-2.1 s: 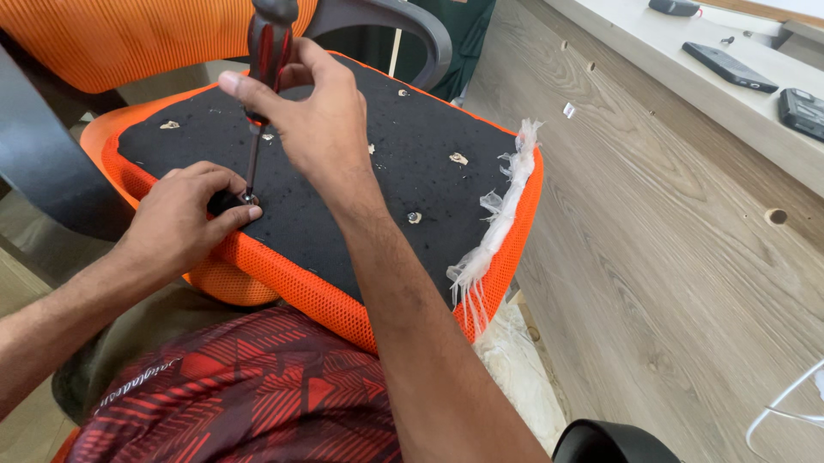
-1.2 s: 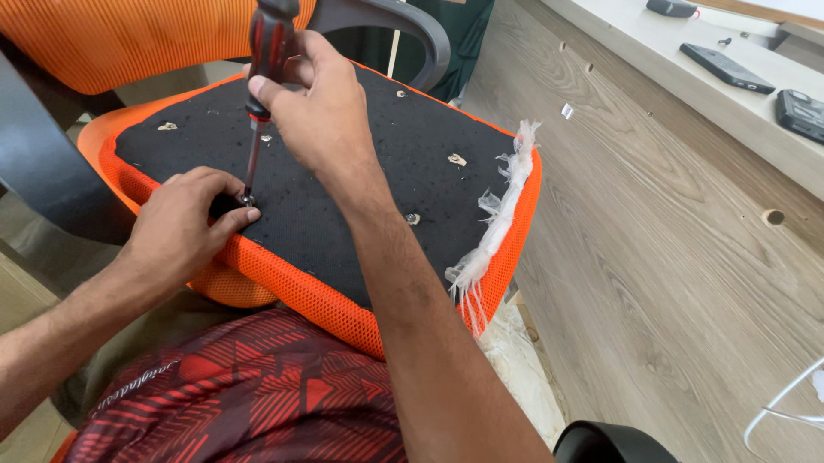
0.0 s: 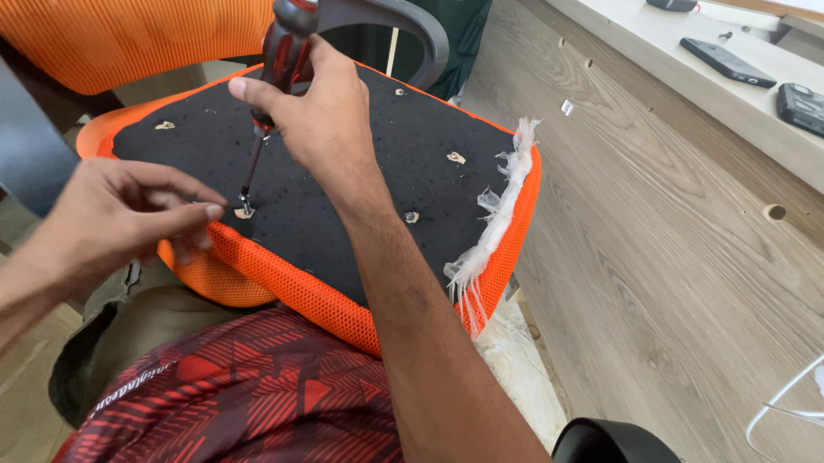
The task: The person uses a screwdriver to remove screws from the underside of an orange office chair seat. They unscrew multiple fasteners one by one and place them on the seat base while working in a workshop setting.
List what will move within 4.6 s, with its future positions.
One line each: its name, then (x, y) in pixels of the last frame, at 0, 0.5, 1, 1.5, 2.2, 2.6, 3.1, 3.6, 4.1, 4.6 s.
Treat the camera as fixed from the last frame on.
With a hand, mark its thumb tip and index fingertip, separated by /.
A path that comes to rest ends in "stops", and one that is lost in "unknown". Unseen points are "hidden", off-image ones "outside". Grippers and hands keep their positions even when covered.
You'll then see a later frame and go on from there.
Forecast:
red and black screwdriver: (269, 103) (263, 99) (255, 94) (246, 94) (249, 96) (251, 93) (245, 97) (248, 94) (255, 95) (250, 91)
left hand: (192, 217)/(203, 207) (249, 237)/(241, 197) (257, 252)/(247, 199) stops
right hand: (234, 85)/(268, 64) (226, 76)/(255, 39) (229, 79)/(256, 53) (221, 65)/(254, 20) (224, 70)/(253, 23) (222, 77)/(246, 42) (214, 81)/(242, 41) (234, 73)/(254, 22) (227, 83)/(255, 57) (224, 68)/(250, 36)

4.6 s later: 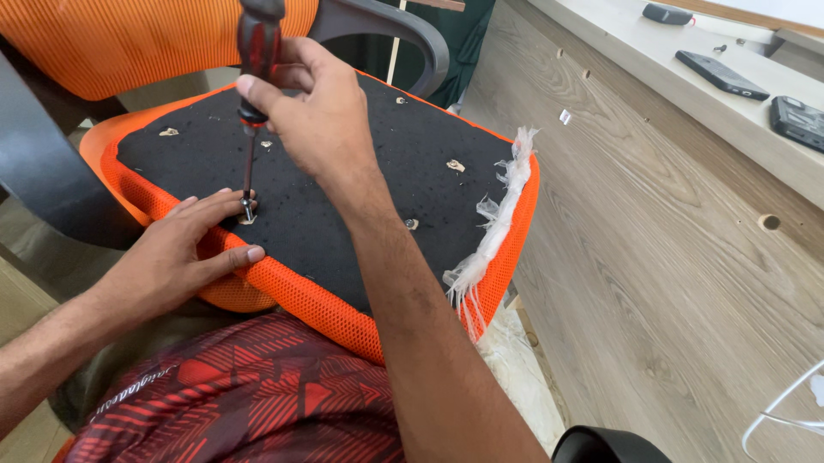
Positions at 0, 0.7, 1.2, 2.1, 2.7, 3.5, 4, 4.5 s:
right hand: (231, 77)/(256, 46) (225, 77)/(252, 51) (231, 85)/(257, 62) (234, 84)/(260, 46) (228, 97)/(257, 61) (221, 94)/(246, 57) (243, 84)/(265, 41) (236, 88)/(265, 56)

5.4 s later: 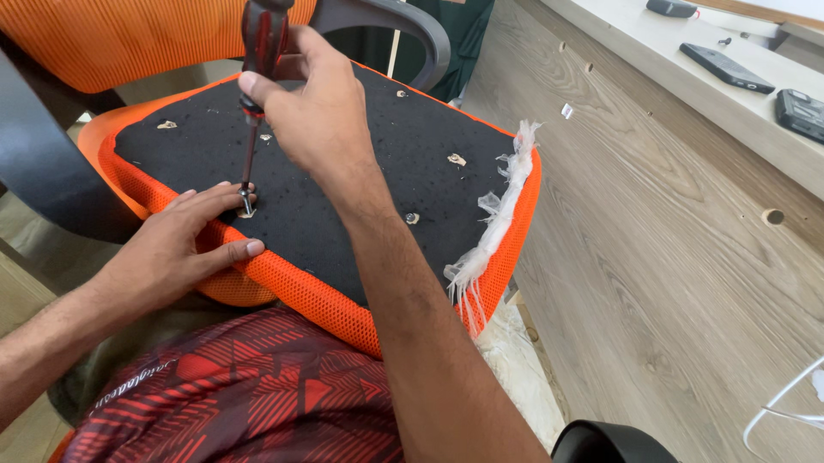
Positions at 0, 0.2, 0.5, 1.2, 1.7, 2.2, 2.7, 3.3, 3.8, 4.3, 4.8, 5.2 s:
right hand: (242, 75)/(258, 34) (240, 77)/(260, 49) (238, 72)/(270, 38) (239, 65)/(265, 39) (217, 77)/(240, 29) (229, 74)/(251, 38) (226, 73)/(251, 42) (240, 66)/(267, 35) (232, 72)/(255, 44) (239, 52)/(265, 20) (232, 70)/(260, 36) (234, 76)/(259, 49)

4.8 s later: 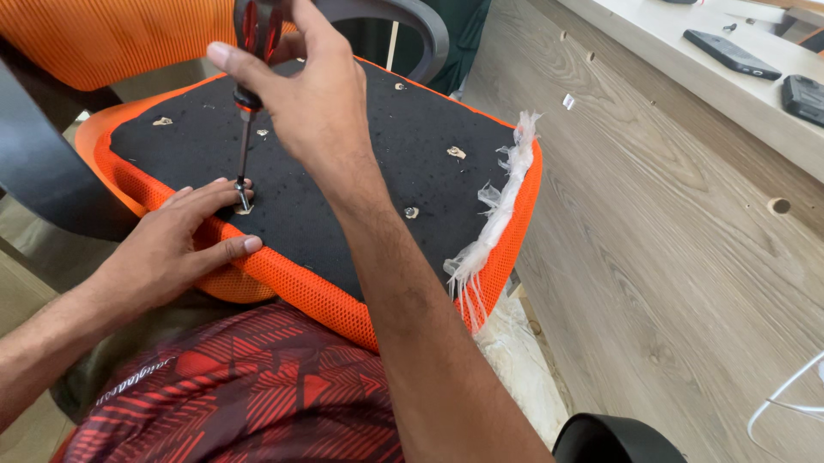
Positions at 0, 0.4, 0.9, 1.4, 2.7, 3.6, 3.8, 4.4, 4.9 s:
right hand: (228, 65)/(256, 30) (230, 71)/(256, 43) (242, 43)/(257, 2) (234, 70)/(258, 36) (228, 57)/(255, 20) (223, 58)/(247, 22) (226, 70)/(255, 30) (223, 62)/(242, 23) (233, 70)/(259, 30)

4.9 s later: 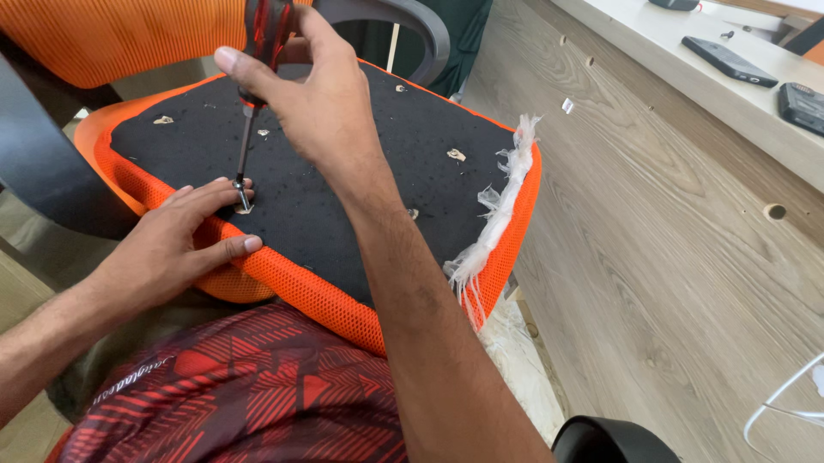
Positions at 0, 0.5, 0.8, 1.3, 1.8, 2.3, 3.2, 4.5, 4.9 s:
red and black screwdriver: (256, 80) (254, 84) (261, 83) (362, 72) (468, 184) (461, 169) (469, 165) (465, 156) (467, 154)
long dark metal screw: (243, 197) (243, 202) (240, 192) (258, 206) (391, 275) (417, 236) (403, 232) (398, 222) (401, 237)
left hand: (252, 246)/(243, 198) (250, 228)/(241, 199) (244, 201)/(235, 190) (262, 225)/(253, 221) (382, 290)/(388, 265) (415, 250)/(409, 237) (403, 245)/(395, 231) (398, 235)/(386, 232) (396, 250)/(386, 239)
right hand: (233, 67)/(259, 26) (236, 63)/(252, 30) (234, 68)/(255, 37) (347, 23)/(370, 28) (467, 146)/(486, 159) (461, 151)/(473, 146) (459, 143)/(486, 145) (461, 124)/(489, 131) (466, 120)/(494, 116)

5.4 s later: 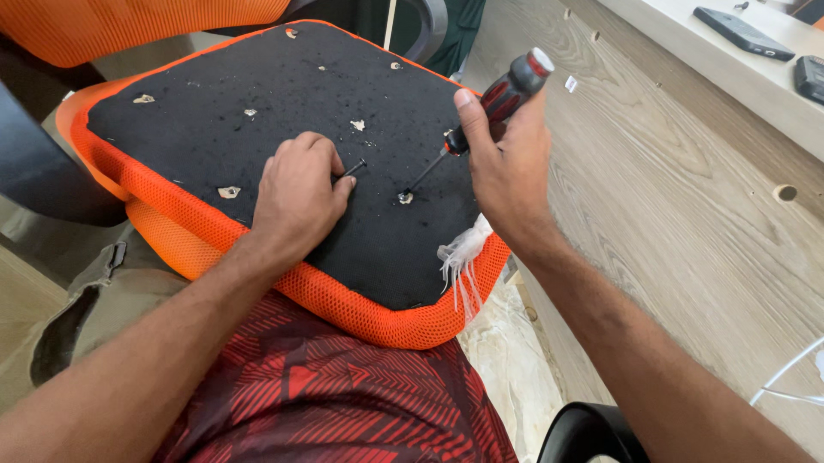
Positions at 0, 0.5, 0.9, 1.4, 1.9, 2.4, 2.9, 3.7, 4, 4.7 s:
red and black screwdriver: (470, 130) (444, 122) (450, 119) (446, 123) (469, 129) (487, 126) (489, 127) (533, 123) (517, 99) (516, 82)
left hand: (350, 179)/(334, 174) (402, 226)/(398, 196) (402, 226)/(395, 188) (398, 229)/(393, 191) (398, 226)/(394, 194) (431, 265)/(380, 178) (448, 275)/(453, 241) (412, 256)/(415, 219) (410, 245)/(409, 203) (414, 249)/(404, 203)
right hand: (464, 94)/(497, 82) (429, 113)/(460, 108) (432, 108)/(450, 98) (434, 122)/(441, 105) (454, 118)/(467, 105) (481, 109)/(495, 105) (485, 108)/(498, 106) (532, 110)/(548, 110) (514, 79)/(536, 82) (514, 58)/(539, 57)

